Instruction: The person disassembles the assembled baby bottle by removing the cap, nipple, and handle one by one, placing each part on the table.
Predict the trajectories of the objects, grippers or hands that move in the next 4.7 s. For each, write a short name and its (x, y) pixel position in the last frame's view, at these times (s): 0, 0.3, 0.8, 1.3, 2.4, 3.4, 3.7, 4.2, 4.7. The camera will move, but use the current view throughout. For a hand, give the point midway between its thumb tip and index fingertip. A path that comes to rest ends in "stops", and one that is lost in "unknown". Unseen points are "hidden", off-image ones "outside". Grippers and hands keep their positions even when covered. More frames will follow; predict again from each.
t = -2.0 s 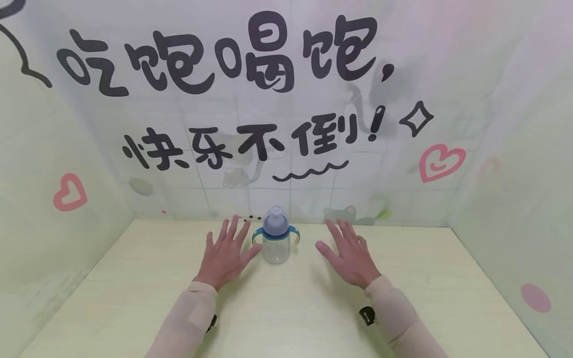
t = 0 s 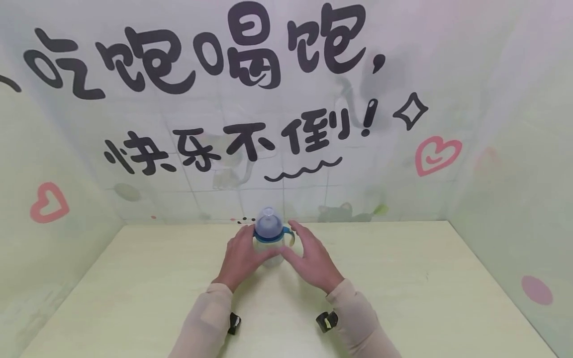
translucent dome cap: (268, 223) (268, 224) (275, 227) (280, 230) (285, 233) (294, 224) (305, 217) (314, 223) (312, 235)
nipple with dark blue collar: (268, 229) (268, 229) (274, 232) (279, 234) stops
light blue handle ring: (269, 237) (268, 237) (273, 240) (277, 242) stops
left hand: (263, 236) (263, 237) (266, 241) (269, 246) (272, 249) (268, 247) stops
right hand: (277, 233) (274, 233) (276, 231) (276, 229) (277, 231) (286, 223) (296, 217) (305, 220) (301, 233)

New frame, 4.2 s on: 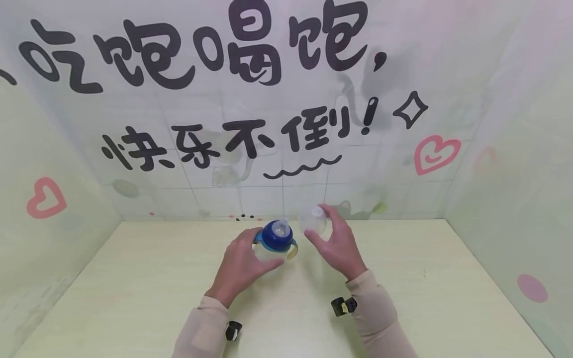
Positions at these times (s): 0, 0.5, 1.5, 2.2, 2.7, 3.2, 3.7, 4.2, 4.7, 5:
translucent dome cap: (313, 221) (311, 233) (309, 247) (309, 252) (309, 253) (305, 256) (305, 256) hidden hidden hidden
right hand: (304, 218) (300, 231) (299, 247) (301, 251) (302, 253) (299, 233) (290, 225) (277, 231) (275, 235) (274, 236)

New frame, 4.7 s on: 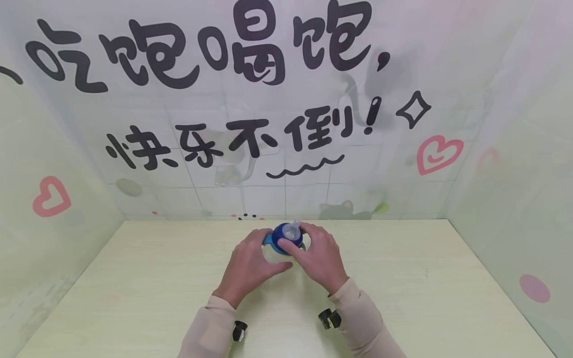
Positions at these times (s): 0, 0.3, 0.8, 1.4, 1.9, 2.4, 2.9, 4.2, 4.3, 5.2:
nipple with dark blue collar: (288, 236) (288, 236) (288, 237) (289, 240) (292, 239) (293, 240) (293, 239) (296, 245) (296, 245) (294, 239)
left hand: (275, 248) (275, 247) (275, 248) (277, 251) (278, 250) (278, 251) (277, 250) (284, 256) (284, 257) (280, 251)

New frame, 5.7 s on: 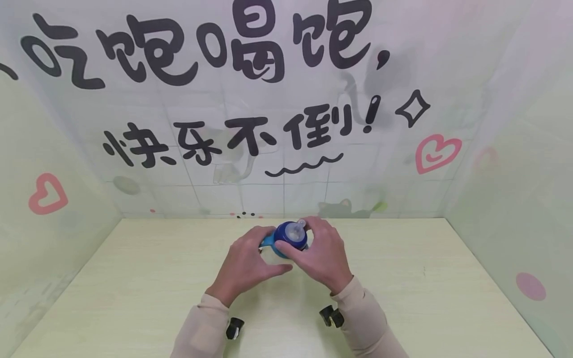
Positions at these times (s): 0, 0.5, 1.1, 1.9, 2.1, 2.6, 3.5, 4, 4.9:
nipple with dark blue collar: (292, 236) (290, 237) (293, 243) (296, 243) (296, 243) (311, 232) (332, 234) (336, 239) (335, 247)
right hand: (280, 235) (276, 237) (278, 243) (281, 242) (281, 242) (297, 230) (319, 232) (324, 237) (324, 250)

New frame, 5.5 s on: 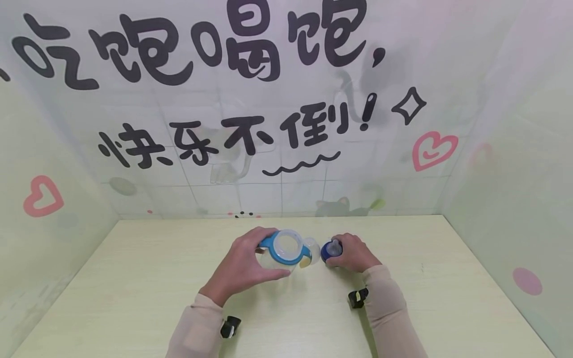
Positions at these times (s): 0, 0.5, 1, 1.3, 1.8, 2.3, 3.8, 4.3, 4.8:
light blue handle ring: (286, 248) (286, 247) (285, 245) (283, 242) (279, 240) (278, 239) (281, 238) (286, 234) (291, 230)
left hand: (278, 252) (278, 252) (277, 250) (275, 248) stops
right hand: (322, 252) (322, 252) (318, 237) (307, 232) (290, 242) (287, 241) (291, 238) (296, 234) (303, 230)

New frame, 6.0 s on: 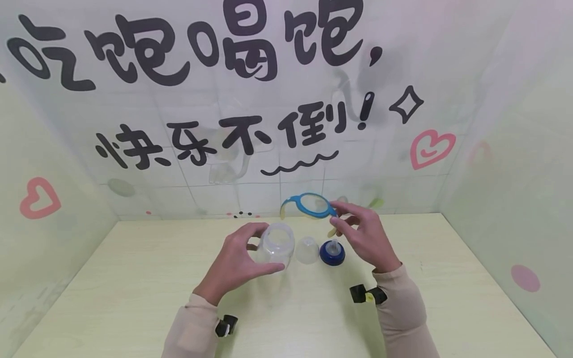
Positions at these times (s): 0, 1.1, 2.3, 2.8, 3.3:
light blue handle ring: (313, 205) (320, 215) (325, 220) (327, 220) (330, 221)
right hand: (321, 212) (327, 221) (331, 227) (334, 229) (338, 230)

